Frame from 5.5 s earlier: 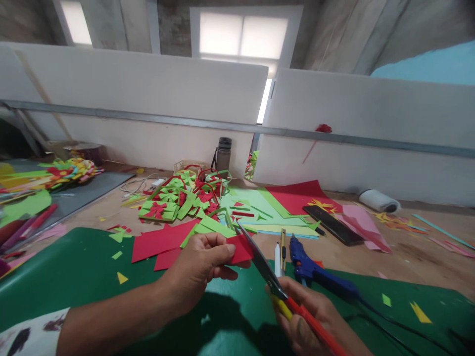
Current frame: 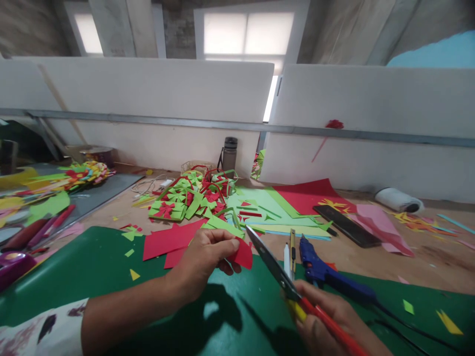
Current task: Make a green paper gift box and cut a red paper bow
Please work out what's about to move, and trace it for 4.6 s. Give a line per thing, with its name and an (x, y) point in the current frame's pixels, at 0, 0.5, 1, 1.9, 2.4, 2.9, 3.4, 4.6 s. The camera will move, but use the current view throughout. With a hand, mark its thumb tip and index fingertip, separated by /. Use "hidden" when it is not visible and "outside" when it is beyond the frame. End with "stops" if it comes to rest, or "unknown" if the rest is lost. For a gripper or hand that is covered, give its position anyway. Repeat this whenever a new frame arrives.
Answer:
scissors with red and yellow handles: hidden (271, 272) (244, 261) (283, 296) (283, 293) (297, 300) (287, 311) (286, 317)
small folded red paper piece: (241, 253) (248, 271) (251, 296) (255, 307) (251, 307) (236, 278) (230, 262) (228, 265)
white marker pen: (286, 262) (289, 262) (290, 261) (271, 261) (256, 260) stops
left hand: (243, 244)/(241, 255) (253, 269)/(240, 271) (252, 286)/(239, 301) (255, 296)/(243, 314) (262, 316)/(250, 325) (246, 283)/(236, 291) (239, 268)/(239, 266) (238, 269)/(238, 270)

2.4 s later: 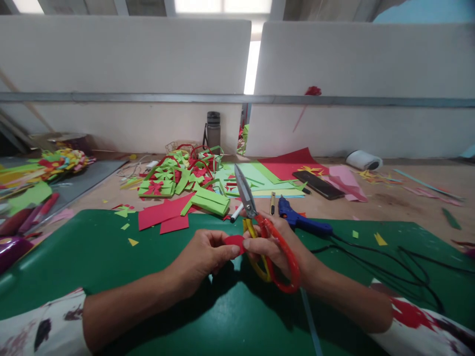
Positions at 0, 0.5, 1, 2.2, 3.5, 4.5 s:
scissors with red and yellow handles: (259, 230) (268, 230) (262, 242) (261, 246) (251, 221) (246, 207)
small folded red paper piece: (235, 243) (221, 225) (216, 213) (214, 215) (213, 219) (233, 239)
left hand: (244, 248)/(235, 257) (229, 226)/(222, 234) (223, 215)/(223, 216) (222, 217)/(222, 218) (223, 218)/(220, 220) (239, 245)/(234, 237)
right hand: (245, 245)/(249, 231) (256, 232)/(251, 234) (262, 255)/(244, 247) (260, 261)/(241, 252) (244, 226)/(242, 211) (239, 223)/(238, 234)

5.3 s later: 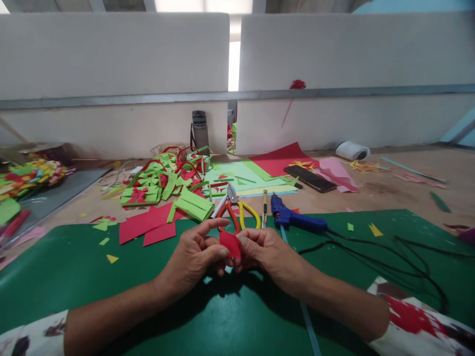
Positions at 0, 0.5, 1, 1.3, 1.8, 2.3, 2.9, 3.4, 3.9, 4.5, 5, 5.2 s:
small folded red paper piece: (231, 246) (234, 243) (230, 238) (229, 246) (234, 247) (237, 243) (236, 243) (232, 249) (232, 252) (232, 252) (231, 247) (204, 214)
left hand: (231, 249)/(228, 224) (243, 255)/(238, 240) (231, 241)/(235, 248) (234, 246)/(231, 258) (239, 259)/(228, 237) (226, 241)/(222, 229) (224, 242)/(221, 225) (224, 244)/(233, 245) (225, 250)/(228, 254) (241, 253)/(240, 252) (234, 242)/(234, 240) (210, 215)/(204, 214)
right hand: (232, 238)/(232, 252) (242, 247)/(251, 260) (240, 234)/(246, 252) (233, 249)/(225, 235) (238, 239)/(227, 240) (239, 235)/(230, 237) (240, 235)/(231, 236) (241, 233)/(232, 236) (233, 251)/(231, 237) (233, 240)/(235, 252) (241, 231)/(240, 242) (236, 216)/(235, 204)

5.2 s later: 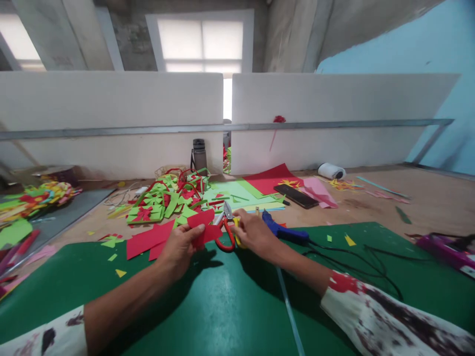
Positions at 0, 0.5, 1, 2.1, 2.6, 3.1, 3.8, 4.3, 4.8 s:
scissors with red and yellow handles: (229, 228) (229, 228) (251, 208) (265, 237) stops
small folded red paper piece: (204, 228) (199, 224) (194, 203) (209, 199) (209, 201) stops
left hand: (209, 229)/(204, 229) (203, 221)/(198, 221) (193, 203)/(190, 202) (209, 196)/(205, 192) (210, 200)/(205, 195) (212, 201)/(209, 196) stops
right hand: (231, 230)/(230, 220) (228, 223)/(230, 218) (241, 209)/(243, 209) (271, 245)/(251, 238) (266, 248)/(250, 243) (268, 252)/(250, 245) (266, 250)/(247, 244) (262, 253)/(249, 247) (261, 254)/(251, 246)

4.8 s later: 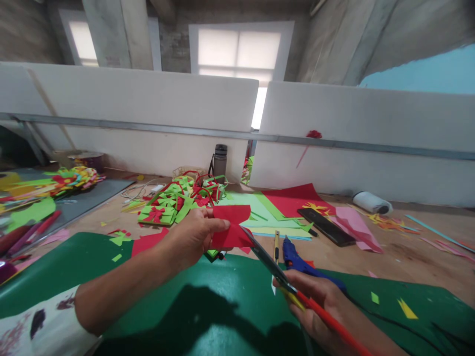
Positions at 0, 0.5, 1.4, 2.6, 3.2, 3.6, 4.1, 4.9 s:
left hand: (237, 227)/(229, 218) (236, 228)/(226, 220) (239, 229)/(228, 218) (241, 233)/(234, 226) (241, 232)/(233, 225) (239, 232)/(232, 224) (242, 233)/(231, 224) (232, 227)/(230, 221)
right hand: (287, 309)/(271, 287) (284, 313)/(273, 293) (283, 313)/(273, 292) (281, 313)/(272, 300) (285, 314)/(275, 304) (285, 316)/(277, 305) (287, 318)/(277, 305) (283, 319)/(273, 299)

